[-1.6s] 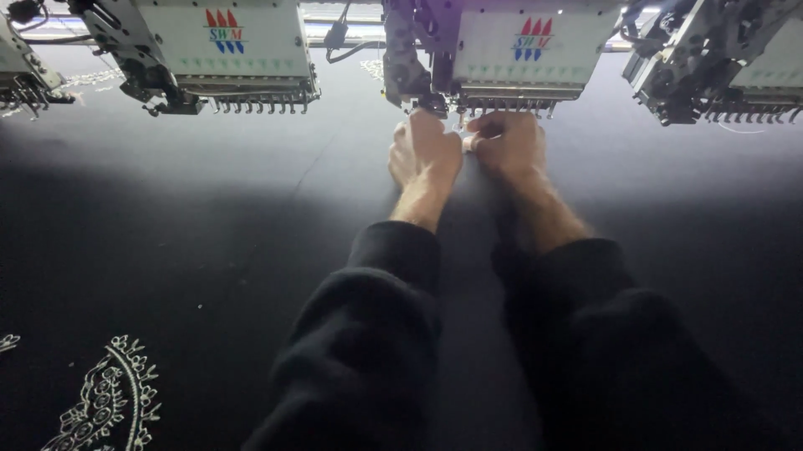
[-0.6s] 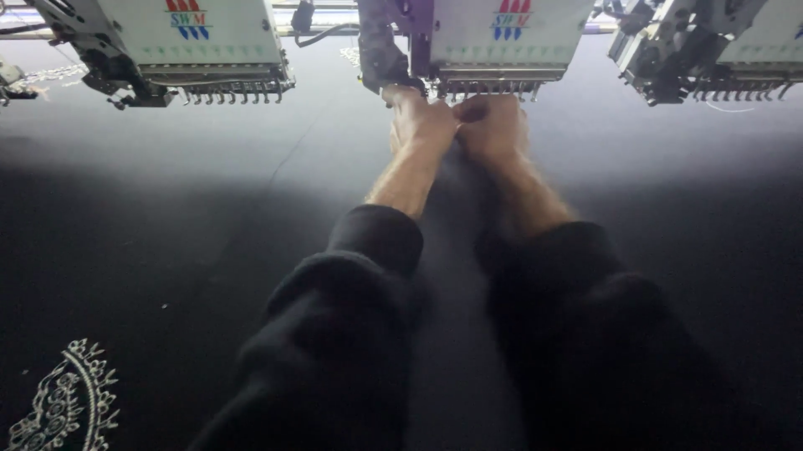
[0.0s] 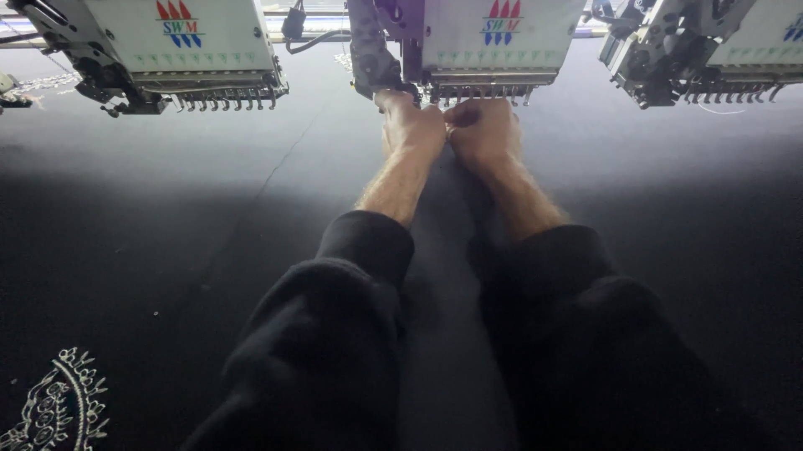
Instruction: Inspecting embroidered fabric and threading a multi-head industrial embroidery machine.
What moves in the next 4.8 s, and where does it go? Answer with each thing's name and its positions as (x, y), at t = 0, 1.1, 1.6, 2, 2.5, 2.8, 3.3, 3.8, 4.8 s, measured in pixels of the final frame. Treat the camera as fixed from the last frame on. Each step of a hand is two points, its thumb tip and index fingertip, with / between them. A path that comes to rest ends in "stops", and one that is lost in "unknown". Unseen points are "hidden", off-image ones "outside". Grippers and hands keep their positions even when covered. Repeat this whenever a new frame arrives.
left hand: (429, 113)/(400, 99) (424, 123)/(404, 105) (424, 132)/(412, 120) (406, 126)/(409, 132) (368, 118)/(379, 125) (419, 143)/(414, 136) (409, 145)/(416, 143) (408, 144)/(416, 143) (413, 140)/(424, 141)
right hand: (452, 127)/(446, 113) (449, 131)/(446, 119) (456, 132)/(448, 115) (460, 133)/(455, 114) (469, 112)/(457, 119) (473, 115)/(459, 114) (469, 118)/(456, 124) (464, 139)/(449, 137) (472, 148)/(460, 152)

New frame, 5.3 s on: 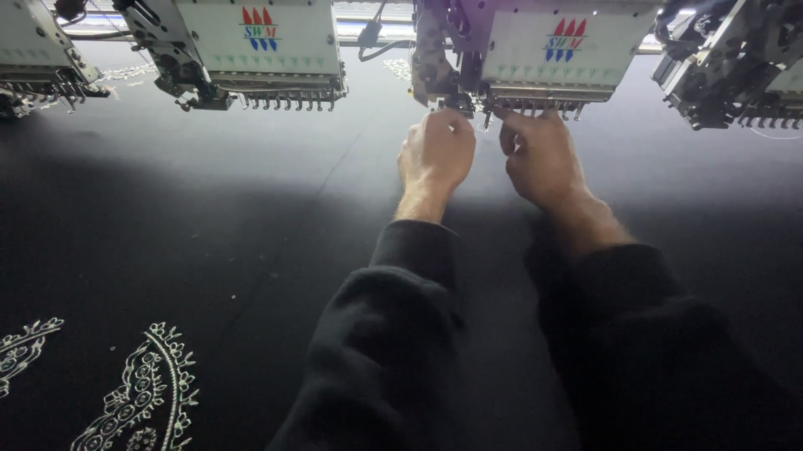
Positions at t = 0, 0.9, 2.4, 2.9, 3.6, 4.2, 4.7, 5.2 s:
dark metal sequin feeder attachment: (435, 73) (435, 73) (435, 73) (443, 70) (450, 92) stops
left hand: (454, 128)/(469, 128) (459, 136)/(450, 130) (389, 100)/(386, 80) (417, 10)/(416, 1) (433, 60)/(409, 62) (429, 284)/(435, 234) outside unknown
right hand: (519, 146)/(505, 151) (515, 147)/(503, 142) (432, 177)/(426, 175) (425, 176)/(430, 135) (491, 148)/(467, 137) (444, 282)/(438, 238) outside unknown

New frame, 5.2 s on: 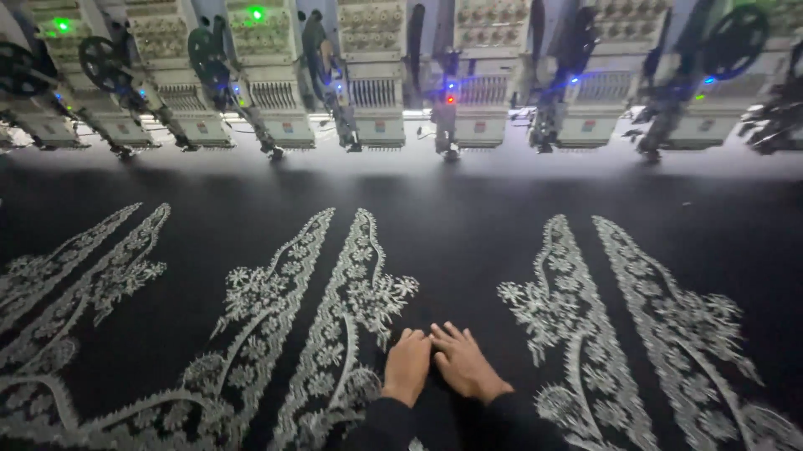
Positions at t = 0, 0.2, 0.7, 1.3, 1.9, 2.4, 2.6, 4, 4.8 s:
left hand: (429, 344)/(429, 349) (440, 388)/(441, 393) outside outside outside outside outside unknown
right hand: (438, 353)/(427, 336) (463, 427)/(440, 394) outside outside unknown

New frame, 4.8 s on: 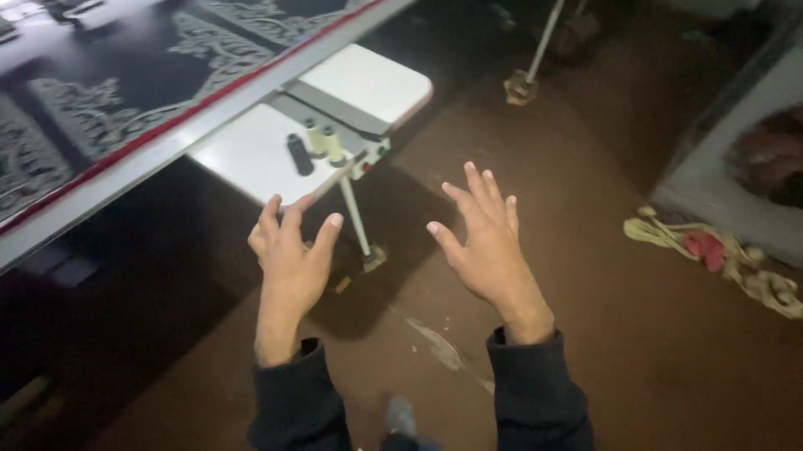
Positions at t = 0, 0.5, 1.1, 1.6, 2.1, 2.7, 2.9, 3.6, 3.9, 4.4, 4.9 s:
left hand: (336, 217)/(313, 200) (473, 102)/(453, 97) outside outside outside outside outside outside outside outside outside
right hand: (431, 227)/(443, 189) (535, 120)/(537, 102) outside outside outside outside outside outside outside outside outside

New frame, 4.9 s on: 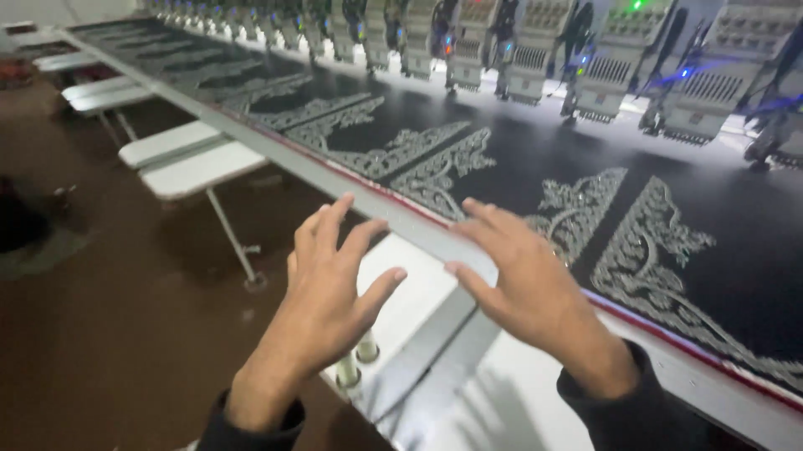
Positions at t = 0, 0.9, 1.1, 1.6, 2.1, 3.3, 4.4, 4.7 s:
left hand: (401, 274)/(387, 231) (272, 142)/(281, 121) (292, 126)/(301, 108) (335, 69)/(343, 60) (375, 50)/(383, 44) (448, 112)/(450, 110) stops
right hand: (451, 269)/(448, 228) (305, 153)/(322, 139) (318, 129)/(332, 117) (352, 79)/(364, 72) (385, 65)/(394, 59) (496, 109)/(498, 112) (493, 112)/(491, 110) (485, 94)/(485, 94)

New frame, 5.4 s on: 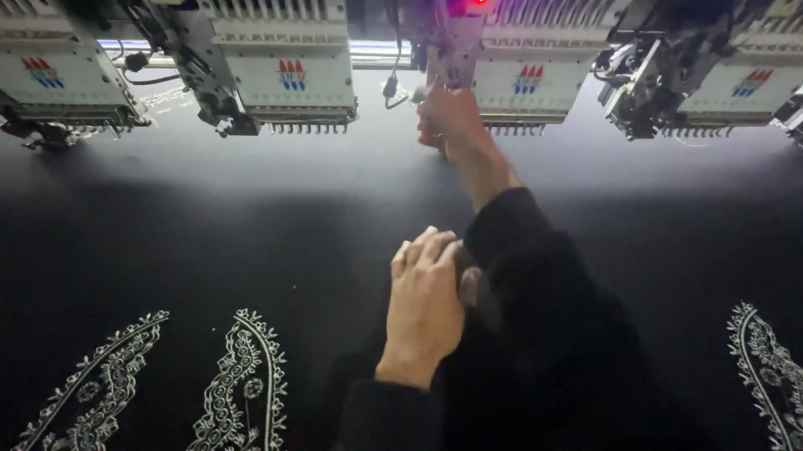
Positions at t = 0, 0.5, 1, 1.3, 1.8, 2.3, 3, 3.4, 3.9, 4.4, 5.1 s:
dark metal sequin feeder attachment: (437, 110) (438, 79) (431, 101) (439, 106) stops
white embroidery thread: hidden hidden hidden (472, 135) (473, 142) (472, 143) (477, 144) (473, 140) (468, 149) (456, 155) (456, 155)
left hand: (468, 273)/(467, 247) (474, 275)/(485, 250) (449, 314)/(477, 269) (478, 280)/(479, 272) (477, 278)/(481, 273) (470, 276)/(480, 272) (469, 284)/(481, 270) (469, 273)/(482, 267) (467, 277)/(480, 269) (474, 275)/(482, 269) (479, 323)/(449, 281)
right hand: (420, 91)/(413, 100) (414, 67)/(481, 45) (406, 112)/(452, 114) (463, 159)/(480, 144) (481, 163)/(465, 157) (496, 153)/(467, 163) (488, 149)/(510, 144) (498, 139)/(500, 108) (506, 150)/(495, 142) (478, 161)/(475, 153) (482, 322)/(489, 278)

